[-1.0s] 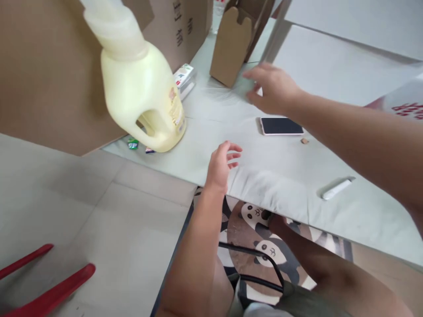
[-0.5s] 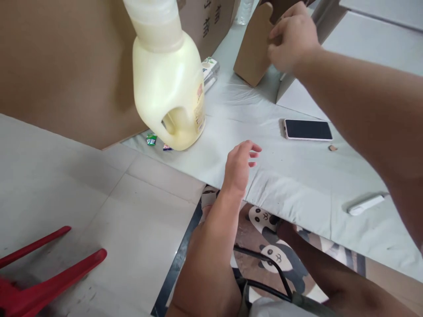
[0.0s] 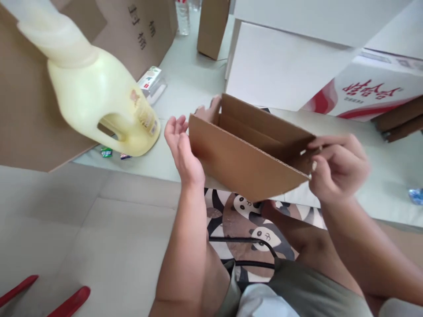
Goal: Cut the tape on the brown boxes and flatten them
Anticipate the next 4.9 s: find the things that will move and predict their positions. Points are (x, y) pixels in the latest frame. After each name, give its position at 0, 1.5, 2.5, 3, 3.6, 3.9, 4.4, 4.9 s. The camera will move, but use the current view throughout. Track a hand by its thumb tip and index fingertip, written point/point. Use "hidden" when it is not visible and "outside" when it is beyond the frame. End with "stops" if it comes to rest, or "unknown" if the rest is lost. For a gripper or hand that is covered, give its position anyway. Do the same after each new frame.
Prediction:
small brown cardboard box: (248, 150) (306, 156) (292, 162) (284, 158) (302, 120) (323, 125) (316, 145) (309, 145)
left hand: (183, 132)/(178, 120) (265, 141)/(251, 146) (266, 138)/(263, 130) (250, 135)/(254, 131) (247, 136)/(244, 137) (263, 139)/(268, 152) (278, 153)/(263, 151) (292, 164)/(290, 150)
right hand: (310, 156)/(308, 168) (322, 191)/(319, 166) (323, 194)/(313, 169) unknown

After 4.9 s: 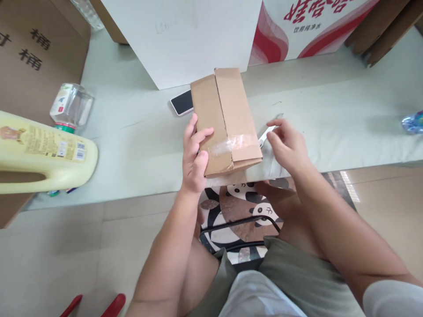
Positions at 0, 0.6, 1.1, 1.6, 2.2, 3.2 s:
small brown cardboard box: (226, 122) (231, 121) (230, 119) (236, 117) (237, 120) (228, 113)
white utility knife: (267, 134) (278, 122) (309, 172) (296, 179) (294, 182) (288, 125)
left hand: (206, 154)/(213, 133) (209, 153)/(218, 131) (217, 155)/(224, 129) (225, 157)/(229, 128) (225, 156)/(230, 130) (208, 150)/(213, 125)
right hand: (264, 136)/(260, 129) (267, 138)/(271, 126) (298, 177)/(291, 170) (294, 190)/(276, 183) (296, 186)/(277, 186) (275, 141)/(276, 125)

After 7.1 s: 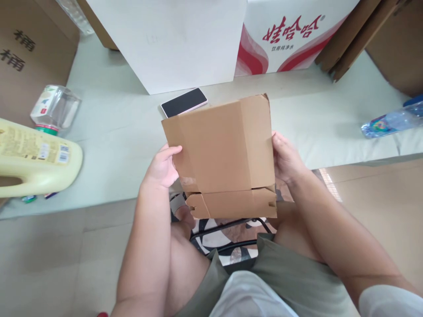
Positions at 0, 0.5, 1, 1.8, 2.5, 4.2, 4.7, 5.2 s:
left hand: (185, 148)/(188, 137) (183, 149)/(186, 140) (188, 152)/(187, 144) (186, 145)/(182, 138) (186, 144)/(183, 139) (160, 137)/(165, 139) (152, 128)/(159, 133) (146, 131)/(154, 135)
right hand: (270, 136)/(263, 141) (266, 139)/(245, 145) (265, 137)/(268, 132) (257, 147)/(256, 145) (266, 149)/(263, 133) unknown

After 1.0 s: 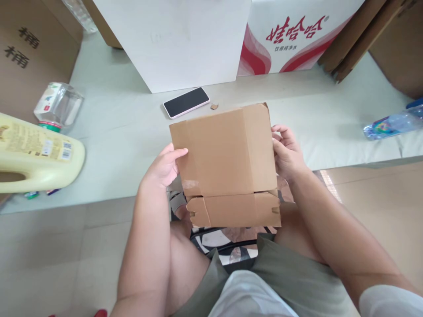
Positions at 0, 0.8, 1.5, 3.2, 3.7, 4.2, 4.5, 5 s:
small brown cardboard box: (226, 163) (222, 162) (223, 163) hidden hidden hidden (303, 60) (303, 60)
left hand: (189, 150)/(189, 143) (189, 144)/(185, 137) (188, 143)/(185, 138) (162, 135)/(167, 137) (155, 126)/(162, 131) (148, 129)/(157, 133) (121, 138)/(132, 140) (52, 171)/(65, 171)
right hand: (268, 137)/(270, 132) (259, 147)/(258, 145) (269, 148)/(266, 132) unknown

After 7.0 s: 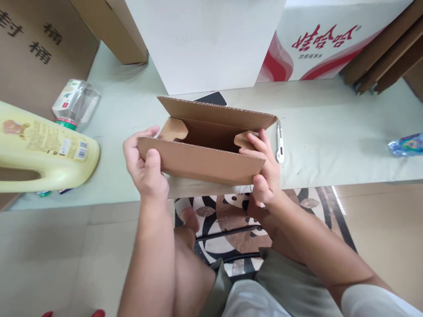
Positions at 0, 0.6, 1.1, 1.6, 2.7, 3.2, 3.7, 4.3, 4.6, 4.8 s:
small brown cardboard box: (210, 143) (219, 146) (220, 154) (225, 155) (192, 132) (232, 131) (240, 140) (218, 158) stops
left hand: (158, 152)/(152, 137) (169, 155)/(145, 128) (178, 156)/(172, 129) (174, 145)/(182, 140) unknown
right hand: (252, 178)/(239, 152) (259, 166)/(278, 125) (269, 173)/(253, 156) (263, 165)/(258, 152) (250, 163)/(250, 127) (267, 143)/(272, 105) (262, 146)/(255, 119) (247, 158)/(234, 136) (272, 153)/(275, 138) (275, 156)/(276, 140)

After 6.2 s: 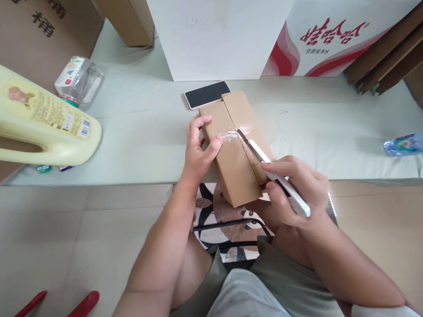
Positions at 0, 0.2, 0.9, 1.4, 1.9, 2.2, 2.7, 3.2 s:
small brown cardboard box: (235, 148) (235, 148) (236, 148) (236, 147) (235, 148) (235, 146) (231, 133) (228, 123)
white utility knife: (276, 174) (273, 172) (277, 175) (279, 175) (280, 176) (288, 179) (280, 139) (275, 129)
left hand: (223, 137)/(210, 121) (222, 137)/(211, 121) (221, 139)/(211, 121) (220, 138)/(210, 120) (220, 137)/(210, 120) (219, 137)/(209, 119) (204, 127)/(197, 111) (179, 123)/(191, 123)
right hand: (267, 184)/(260, 175) (265, 181)/(257, 171) (269, 181)/(262, 174) (269, 180)/(263, 175) (271, 182)/(265, 177) (278, 183)/(270, 176) (266, 149)/(274, 135) (273, 151)/(263, 152)

